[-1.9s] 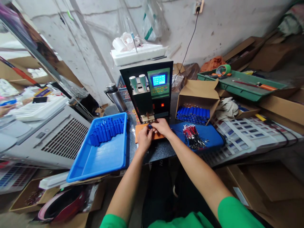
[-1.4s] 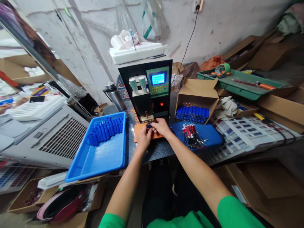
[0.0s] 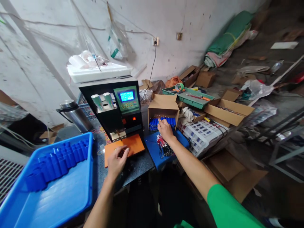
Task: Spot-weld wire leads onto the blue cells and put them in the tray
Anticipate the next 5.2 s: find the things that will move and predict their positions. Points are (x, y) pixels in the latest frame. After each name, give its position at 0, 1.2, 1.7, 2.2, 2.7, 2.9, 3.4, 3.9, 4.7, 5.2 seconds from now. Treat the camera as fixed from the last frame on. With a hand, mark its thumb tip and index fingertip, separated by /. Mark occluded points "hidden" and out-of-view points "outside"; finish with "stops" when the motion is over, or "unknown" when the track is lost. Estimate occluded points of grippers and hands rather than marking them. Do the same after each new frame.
blue cylindrical cell: hidden hidden hidden hidden hidden hidden (51, 184) (123, 148) stops
thin wire lead: hidden hidden (143, 140) (130, 154) (130, 155) (129, 156) (132, 151) (133, 145) (128, 142) (128, 142)
left hand: (128, 149)/(128, 147) (129, 150)/(129, 149) (135, 154)/(135, 150) (130, 161)/(131, 161) (99, 169)/(100, 168) (57, 187)/(50, 179) (65, 176)/(59, 173) (131, 147)/(129, 147) (130, 147)/(128, 143) (130, 147)/(128, 143)
right hand: (159, 124)/(158, 119) (150, 140)/(149, 141) (142, 139)/(144, 139) (129, 153)/(132, 153) (127, 155)/(129, 156) (127, 157)/(130, 158) (130, 151)/(131, 152) (133, 142)/(135, 145) (127, 141)/(127, 143) (127, 141)/(127, 144)

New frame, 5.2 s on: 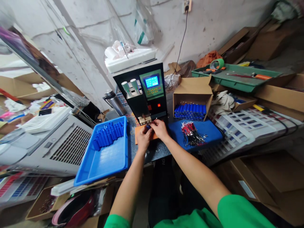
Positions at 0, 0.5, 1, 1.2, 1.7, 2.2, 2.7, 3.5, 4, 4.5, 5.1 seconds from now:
thin wire lead: (151, 124) (151, 123) (152, 126) (152, 126) (153, 127) (152, 131) (155, 129) (155, 127) (151, 124) stops
left hand: (153, 128)/(152, 124) (153, 128)/(151, 124) (153, 129)/(152, 127) (153, 129)/(151, 126) (149, 139)/(149, 138) (150, 131)/(151, 132) (154, 134)/(155, 128) (152, 128)/(152, 129) (152, 129)/(152, 126) stops
right hand: (150, 123)/(150, 125) (150, 123)/(151, 125) (152, 127)/(154, 129) (152, 127)/(154, 130) (153, 127)/(155, 130) (152, 130)/(153, 132) (155, 126)/(157, 128) (155, 124)/(157, 127) (152, 123)/(154, 127) (150, 123)/(151, 126) (150, 123)/(151, 126)

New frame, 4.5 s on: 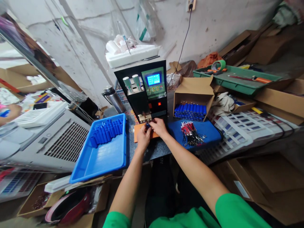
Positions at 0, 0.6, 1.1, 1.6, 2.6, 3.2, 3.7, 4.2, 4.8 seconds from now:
blue cylindrical cell: (147, 127) (147, 127) (147, 127) (147, 127) (170, 114) (180, 106) hidden hidden hidden
right hand: (150, 121)/(151, 124) (149, 122)/(151, 125) (149, 122)/(150, 125) (151, 122)/(151, 126) (168, 114)/(167, 111) (178, 107)/(178, 108) (181, 108)/(180, 103) (188, 112)/(185, 109) (181, 120)/(181, 120)

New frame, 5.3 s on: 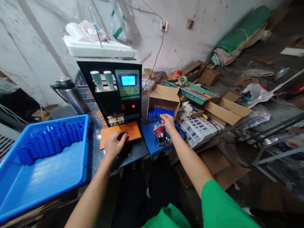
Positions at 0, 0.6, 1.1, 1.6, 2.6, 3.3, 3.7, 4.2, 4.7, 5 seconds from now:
blue cylindrical cell: hidden hidden hidden hidden (50, 150) (120, 133) stops
thin wire lead: (161, 120) (147, 124) (127, 138) (123, 141) (126, 136) (129, 131) (124, 128) stops
left hand: (126, 134)/(125, 132) (135, 141)/(134, 138) (125, 143)/(125, 146) (96, 149)/(97, 150) (65, 146)/(63, 142) (125, 134)/(124, 133) stops
right hand: (160, 114)/(162, 117) (146, 120)/(149, 123) (127, 135)/(128, 136) (122, 139)/(125, 141) (126, 133)/(128, 135) (127, 130)/(128, 132) (124, 127)/(123, 129) stops

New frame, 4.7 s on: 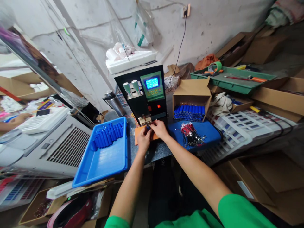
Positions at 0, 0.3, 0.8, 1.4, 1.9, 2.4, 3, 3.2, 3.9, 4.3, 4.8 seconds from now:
thin wire lead: (151, 124) (151, 124) (152, 126) (154, 127) (151, 134) (154, 128) (156, 127) (156, 127) (151, 125) stops
left hand: (152, 129)/(152, 126) (152, 129)/(152, 127) (152, 130)/(151, 127) (151, 137)/(152, 138) (149, 137)/(151, 137) (152, 136)/(154, 128) (151, 130)/(150, 132) (152, 129)/(152, 129) (151, 129)/(150, 125) stops
right hand: (150, 124)/(150, 126) (150, 125)/(150, 126) (151, 128)/(153, 130) (152, 127)/(155, 130) (150, 134)/(151, 135) (154, 126)/(157, 130) (155, 124)/(157, 128) (155, 124)/(157, 127) (150, 124)/(151, 127) stops

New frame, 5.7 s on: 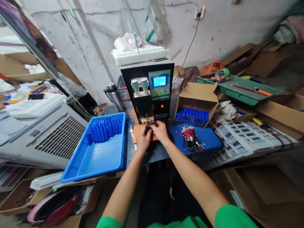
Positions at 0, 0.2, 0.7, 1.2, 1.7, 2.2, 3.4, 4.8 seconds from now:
blue cylindrical cell: (148, 129) (148, 128) (150, 129) (152, 127) (160, 124) (181, 109) hidden hidden
left hand: (151, 129)/(151, 125) (152, 129)/(152, 125) (152, 130)/(152, 127) (152, 129)/(152, 125) (153, 130)/(151, 125) (153, 130)/(153, 128) (154, 130)/(153, 128) (148, 143)/(148, 146)
right hand: (150, 123)/(152, 126) (150, 123)/(152, 126) (155, 129)/(154, 130) (152, 128)/(153, 126) (159, 124)/(159, 122) (181, 110)/(180, 110) (179, 129)/(178, 128) (148, 142)/(151, 143)

